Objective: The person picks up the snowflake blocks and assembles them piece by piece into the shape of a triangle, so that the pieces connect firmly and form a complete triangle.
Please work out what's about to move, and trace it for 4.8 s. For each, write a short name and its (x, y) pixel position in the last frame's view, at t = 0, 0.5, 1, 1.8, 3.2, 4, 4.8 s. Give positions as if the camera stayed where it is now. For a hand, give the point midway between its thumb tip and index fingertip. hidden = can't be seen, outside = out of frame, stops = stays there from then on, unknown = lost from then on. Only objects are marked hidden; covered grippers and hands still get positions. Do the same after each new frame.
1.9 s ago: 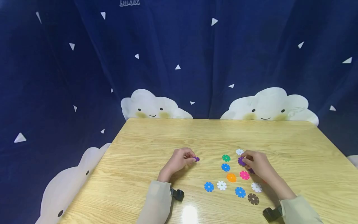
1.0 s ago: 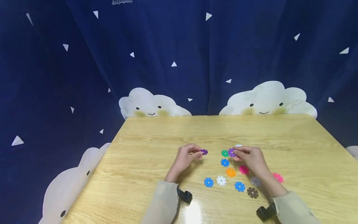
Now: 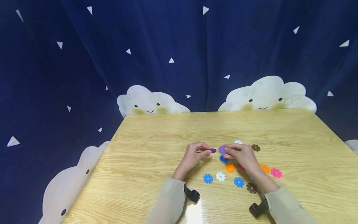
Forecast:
orange snowflake block: (230, 168) (230, 168) (230, 168) (230, 168) (230, 168) (230, 167) (231, 159)
right hand: (226, 147) (224, 147) (224, 148) (224, 149) (224, 150) (230, 166) (232, 156)

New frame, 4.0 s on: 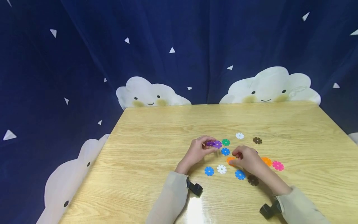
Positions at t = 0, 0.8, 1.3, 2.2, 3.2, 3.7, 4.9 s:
orange snowflake block: (231, 161) (232, 152) (228, 147) (226, 146) (226, 144) (223, 145) (220, 144)
right hand: (232, 160) (234, 150) (232, 147) (230, 146) (230, 144) (227, 146) (244, 158)

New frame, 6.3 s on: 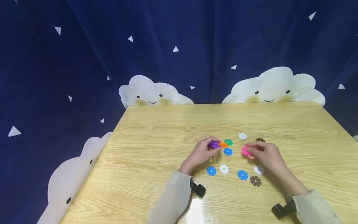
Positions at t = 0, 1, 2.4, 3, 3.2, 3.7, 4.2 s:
pink snowflake block: (246, 151) (233, 147) (229, 148) stops
right hand: (247, 147) (236, 145) (231, 146) (233, 144) (239, 144) (254, 148) (257, 152)

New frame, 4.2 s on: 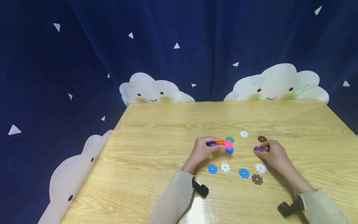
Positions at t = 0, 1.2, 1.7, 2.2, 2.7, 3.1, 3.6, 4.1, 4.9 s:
purple snowflake block: (210, 144) (210, 143) (211, 144) (211, 145) (212, 144) (210, 142) (215, 128) (213, 129) (212, 126)
purple snowflake block: (214, 144) (214, 145) (215, 146) (215, 146) (215, 145) (215, 143) (220, 133) (217, 134) (216, 131)
orange snowflake block: (220, 143) (220, 143) (222, 144) (222, 145) (222, 144) (223, 144) (225, 137) (221, 138) (220, 136)
purple snowflake block: (258, 149) (238, 145) (235, 147) (234, 147) (234, 148) (235, 148) (234, 148) (230, 149) (227, 144)
left hand: (225, 144) (224, 144) (225, 146) (226, 146) (225, 145) (222, 138) (226, 145) (230, 151) (226, 147)
right hand: (259, 151) (241, 145) (239, 147) (238, 148) (238, 147) (238, 148) (238, 147) (234, 148) (260, 161)

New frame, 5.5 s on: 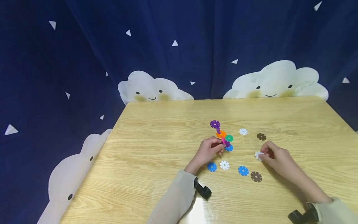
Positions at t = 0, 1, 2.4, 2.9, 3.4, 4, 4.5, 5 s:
purple snowflake block: (215, 124) (219, 131) (217, 122) (218, 121) (217, 122) (215, 121) stops
pink snowflake block: (224, 141) (225, 144) (224, 140) (223, 139) (222, 139) (219, 138) stops
purple snowflake block: (227, 144) (229, 146) (226, 143) (224, 143) (223, 142) (220, 142) (219, 141) (217, 141)
white snowflake block: (259, 156) (237, 145) (232, 144) (232, 143) (230, 144) (227, 143) stops
right hand: (260, 155) (239, 143) (236, 142) (235, 143) (237, 142) (262, 151) (271, 158) (272, 152)

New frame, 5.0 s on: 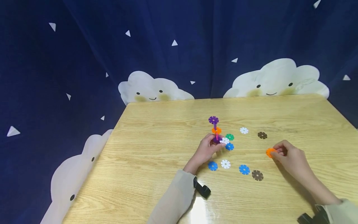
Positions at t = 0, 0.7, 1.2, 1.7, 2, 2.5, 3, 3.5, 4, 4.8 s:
orange snowflake block: (271, 152) (254, 144) (242, 142) (235, 141) (234, 141) (232, 140) (231, 139) (230, 138) (229, 140) (226, 139)
right hand: (273, 151) (256, 141) (244, 140) (238, 139) (236, 138) (235, 138) (235, 138) (235, 136) (234, 139) (247, 140)

